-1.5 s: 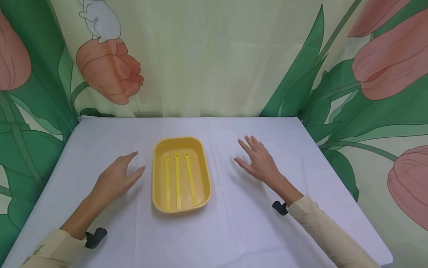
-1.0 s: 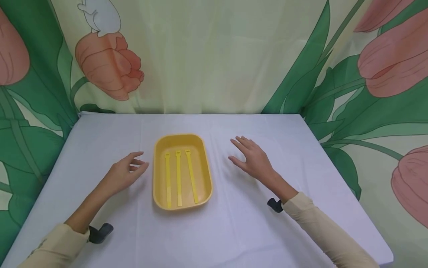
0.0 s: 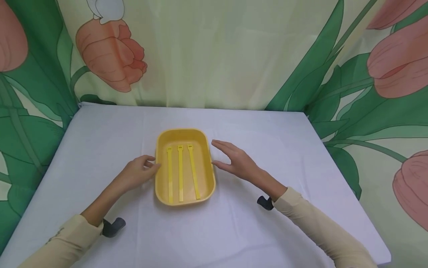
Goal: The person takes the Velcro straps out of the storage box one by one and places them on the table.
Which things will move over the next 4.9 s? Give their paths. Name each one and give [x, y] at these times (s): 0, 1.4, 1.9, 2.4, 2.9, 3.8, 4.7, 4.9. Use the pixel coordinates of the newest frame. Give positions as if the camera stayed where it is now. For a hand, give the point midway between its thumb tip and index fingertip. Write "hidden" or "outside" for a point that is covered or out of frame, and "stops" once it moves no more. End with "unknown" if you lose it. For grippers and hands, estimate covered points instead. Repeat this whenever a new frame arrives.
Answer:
right hand: [215, 154] [200, 157] [193, 159] [188, 159] [187, 160] [177, 161] stops

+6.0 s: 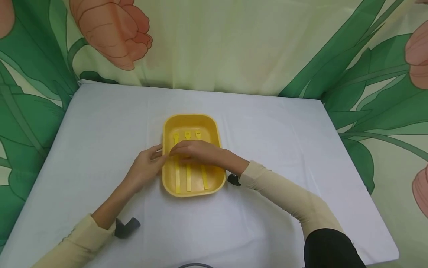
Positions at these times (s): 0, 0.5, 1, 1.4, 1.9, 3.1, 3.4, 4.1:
yellow Velcro strap: [177, 163] [177, 163] [177, 163] [177, 163] [177, 163] [192, 134] [212, 126] [231, 120]
right hand: [176, 159] [176, 160] [175, 162] [176, 164] [177, 164] [194, 138] [208, 130] [232, 123]

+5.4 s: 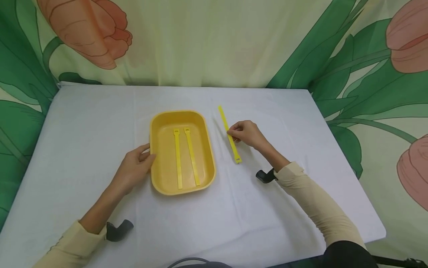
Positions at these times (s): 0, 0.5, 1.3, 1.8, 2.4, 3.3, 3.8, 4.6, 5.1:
right hand: [231, 133] [229, 137] [230, 140] [230, 141] [231, 133] [183, 139] [177, 148] stops

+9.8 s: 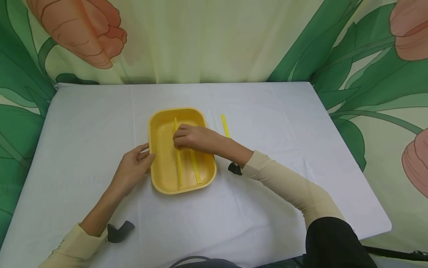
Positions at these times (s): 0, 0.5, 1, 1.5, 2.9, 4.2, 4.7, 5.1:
yellow Velcro strap: [178, 151] [182, 145] [185, 143] [191, 138] [211, 132] [229, 135] [234, 137] [239, 139]
right hand: [180, 148] [185, 141] [189, 141] [196, 134] [216, 132] [232, 134] [239, 135] [243, 137]

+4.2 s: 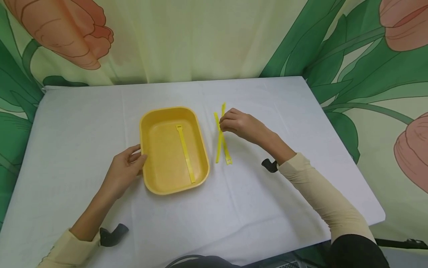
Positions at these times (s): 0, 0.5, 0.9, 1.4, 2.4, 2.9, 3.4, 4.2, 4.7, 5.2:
yellow Velcro strap: [221, 132] [226, 134] [232, 137] [234, 137] [238, 137] [241, 132] [239, 124] [241, 125] [239, 131] [238, 134]
right hand: [224, 131] [231, 133] [236, 135] [238, 134] [243, 136] [244, 132] [244, 126] [244, 127] [241, 132] [240, 133]

